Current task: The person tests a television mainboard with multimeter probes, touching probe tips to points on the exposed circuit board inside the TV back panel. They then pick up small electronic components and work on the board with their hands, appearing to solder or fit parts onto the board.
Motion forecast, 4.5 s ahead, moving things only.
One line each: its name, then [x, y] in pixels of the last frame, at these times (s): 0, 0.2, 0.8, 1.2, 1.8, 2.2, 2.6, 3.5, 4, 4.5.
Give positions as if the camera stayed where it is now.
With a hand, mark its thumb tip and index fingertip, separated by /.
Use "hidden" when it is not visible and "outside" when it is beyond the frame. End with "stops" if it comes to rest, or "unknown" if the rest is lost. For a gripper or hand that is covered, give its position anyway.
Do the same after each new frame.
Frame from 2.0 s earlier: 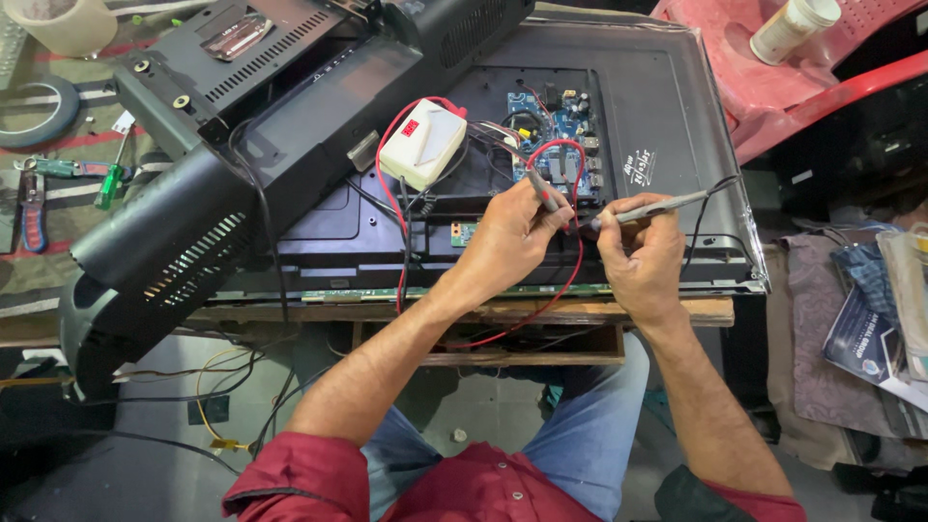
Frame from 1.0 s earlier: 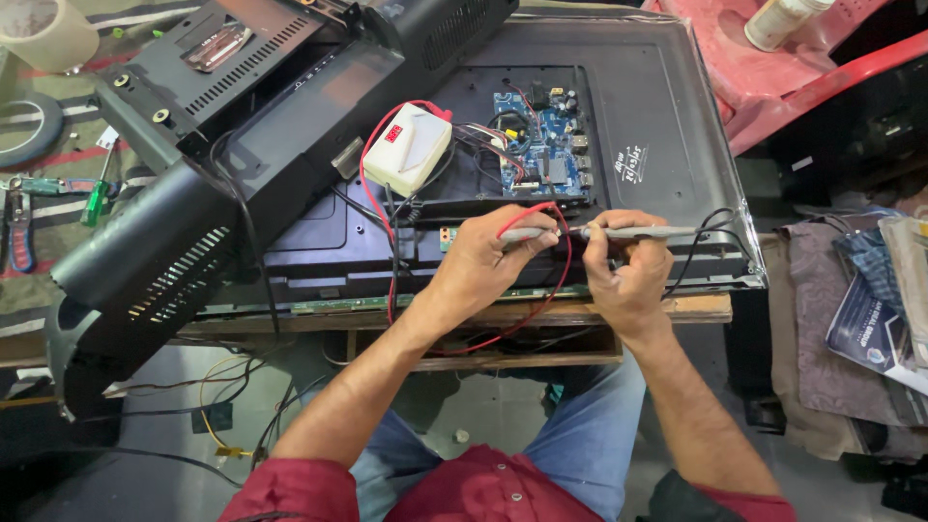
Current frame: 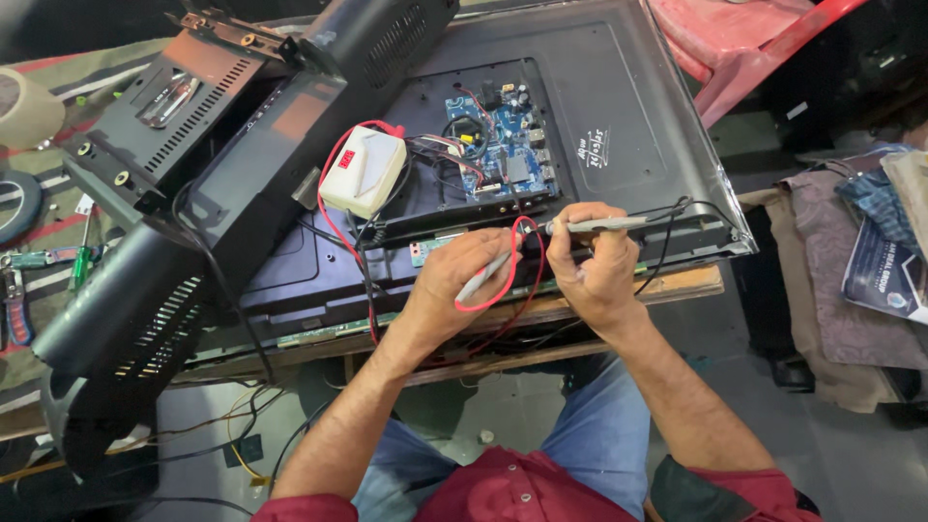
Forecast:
grey test probe with red lead: [487, 271] [487, 271] [488, 277] [488, 272] [491, 272] [491, 270] [492, 266] [512, 248] [526, 414] [476, 356]
grey test probe with black lead: [597, 225] [597, 224] [596, 226] [596, 225] [598, 225] [598, 222] [596, 221] [613, 203] [639, 308] [576, 317]
left hand: [509, 270]/[516, 241] [510, 267]/[516, 239] [510, 271]/[518, 241] [508, 271]/[515, 239] [511, 267]/[519, 237] [514, 268]/[520, 239] [517, 265]/[521, 240] [524, 250]/[529, 226] [531, 385]/[544, 357] [460, 358]/[468, 347]
right hand: [555, 227]/[581, 214] [554, 226]/[579, 214] [553, 226]/[579, 217] [554, 227]/[578, 216] [553, 226]/[577, 216] [554, 227]/[576, 215] [553, 224]/[574, 213] [565, 210]/[589, 202] [609, 317]/[611, 311] [552, 326]/[565, 327]

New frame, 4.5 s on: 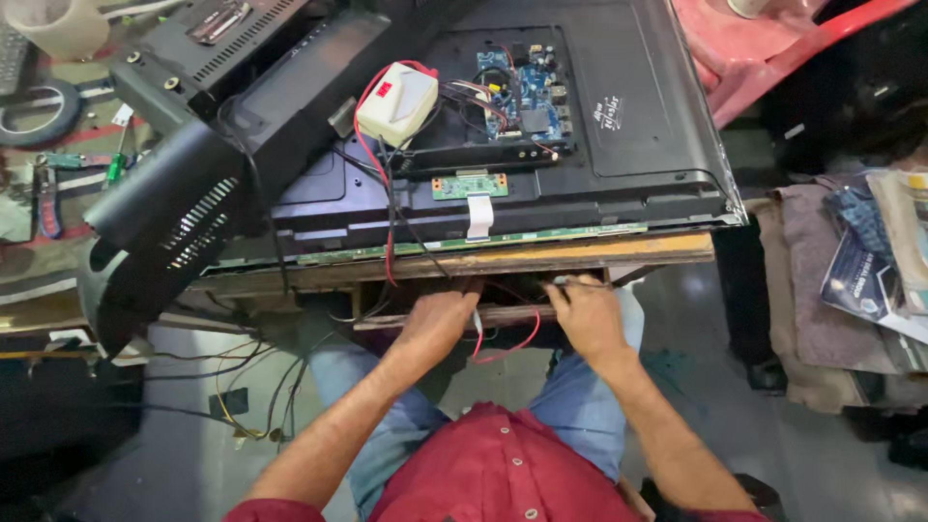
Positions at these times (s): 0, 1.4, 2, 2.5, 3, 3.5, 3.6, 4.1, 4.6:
small white wire connector: [554, 155] [575, 117] [574, 112] [578, 108] [577, 109] [574, 112] [574, 111] [574, 111] [571, 102]
left hand: [460, 312]/[468, 304] [565, 128]/[567, 121] [566, 124]/[567, 124] [562, 117]/[568, 118] [566, 111]/[562, 115] [565, 116]/[562, 115] [565, 116]/[562, 114] [566, 115]/[565, 112] [564, 108]/[566, 106]
right hand: [551, 288]/[562, 291] [590, 122]/[576, 119] [577, 116]/[572, 106] [588, 107]/[577, 106] [587, 114]/[578, 105] [582, 116]/[574, 106] [581, 115]/[573, 107] [580, 115]/[571, 106] [578, 101]/[571, 99]

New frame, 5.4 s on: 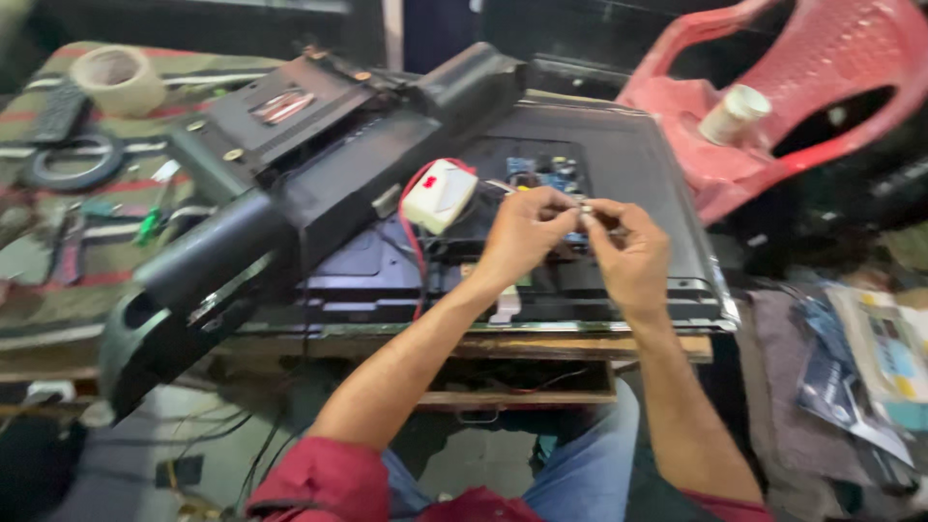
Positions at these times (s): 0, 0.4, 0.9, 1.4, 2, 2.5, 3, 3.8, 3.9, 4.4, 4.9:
small white wire connector: [583, 209] [580, 187] [561, 187] [558, 196] [558, 201] [554, 209] [554, 212] stops
left hand: [579, 210]/[581, 209] [577, 198]/[579, 189] [556, 192]/[564, 182] [552, 197]/[558, 196] [539, 206]/[548, 207] [544, 212]/[554, 211] [545, 215]/[553, 212] [548, 222]/[551, 211] stops
right hand: [592, 217]/[592, 205] [587, 186]/[583, 184] [564, 189]/[562, 186] [564, 196]/[563, 196] [565, 202]/[568, 191] [564, 216]/[562, 208] [561, 220]/[561, 210] stops

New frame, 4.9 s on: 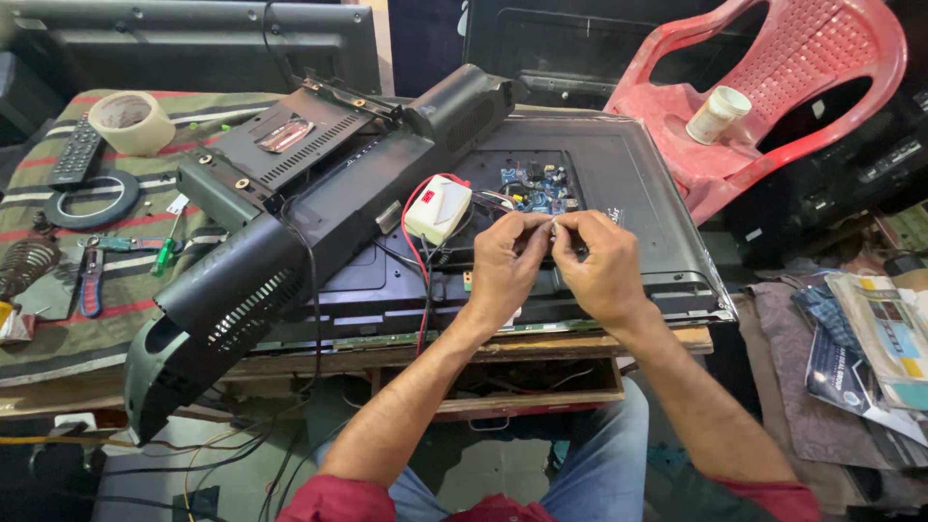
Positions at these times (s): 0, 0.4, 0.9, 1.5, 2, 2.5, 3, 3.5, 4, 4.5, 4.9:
small white wire connector: [554, 223] [551, 224] [561, 226] [601, 218] [590, 231] [596, 214] [586, 212] [581, 220] [580, 227] [573, 246] [566, 249]
left hand: [547, 228]/[551, 220] [540, 223]/[549, 226] [547, 224]/[553, 224] [536, 197]/[542, 186] [574, 236]/[578, 230] [584, 218]/[584, 222] [576, 207]/[578, 213] [572, 221]/[574, 221] [570, 236]/[571, 236] [570, 251]/[569, 247] [561, 256]/[559, 247]
right hand: [557, 230]/[559, 221] [561, 235]/[558, 223] [564, 234]/[562, 224] [602, 218]/[600, 213] [594, 234]/[594, 230] [607, 210]/[597, 213] [598, 210]/[591, 210] [590, 224]/[590, 216] [588, 233]/[586, 224] [582, 251]/[576, 244] [575, 255]/[568, 247]

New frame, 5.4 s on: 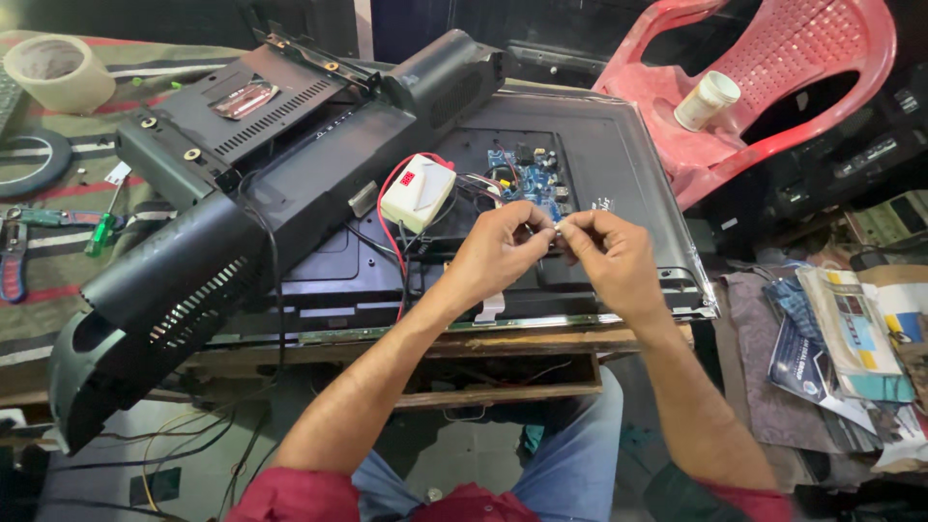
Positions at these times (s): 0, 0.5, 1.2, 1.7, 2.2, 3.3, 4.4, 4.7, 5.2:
small white wire connector: [558, 226] [557, 222] [561, 223] [564, 222] [563, 208] [554, 194] [547, 203] stops
left hand: [552, 234]/[549, 233] [549, 224]/[552, 230] [552, 227]/[553, 229] [557, 225]/[555, 227] [554, 214]/[559, 213] [544, 206]/[556, 198] [542, 211]/[549, 202] stops
right hand: [566, 227]/[561, 229] [569, 225]/[558, 222] [573, 232]/[564, 226] [575, 230]/[566, 225] [572, 214]/[564, 210] [563, 203]/[559, 195] [559, 210]/[555, 198] stops

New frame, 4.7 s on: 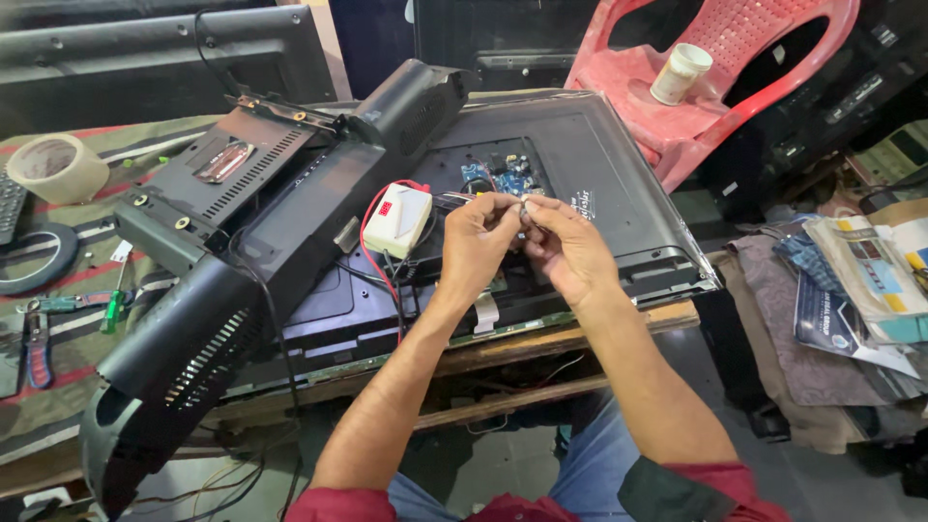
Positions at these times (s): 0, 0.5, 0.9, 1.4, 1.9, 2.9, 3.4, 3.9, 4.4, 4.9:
small white wire connector: [522, 206] [522, 208] [524, 212] [525, 207] [525, 208] [526, 208] [524, 207] [523, 199] [513, 188] [513, 190]
left hand: [518, 210]/[524, 206] [519, 211]/[526, 206] [520, 216]/[528, 209] [521, 215]/[524, 210] [522, 214]/[523, 212] [523, 213]/[525, 210] [522, 211]/[526, 208] [516, 206]/[519, 202] [509, 191]/[513, 194] [509, 196]/[514, 196]
right hand: [537, 210]/[531, 200] [536, 210]/[532, 200] [539, 212]/[537, 204] [539, 212]/[536, 204] [536, 208]/[530, 207] [539, 211]/[532, 209] [539, 207]/[532, 205] [536, 200]/[530, 198] [524, 188]/[519, 185] [527, 189]/[525, 188]

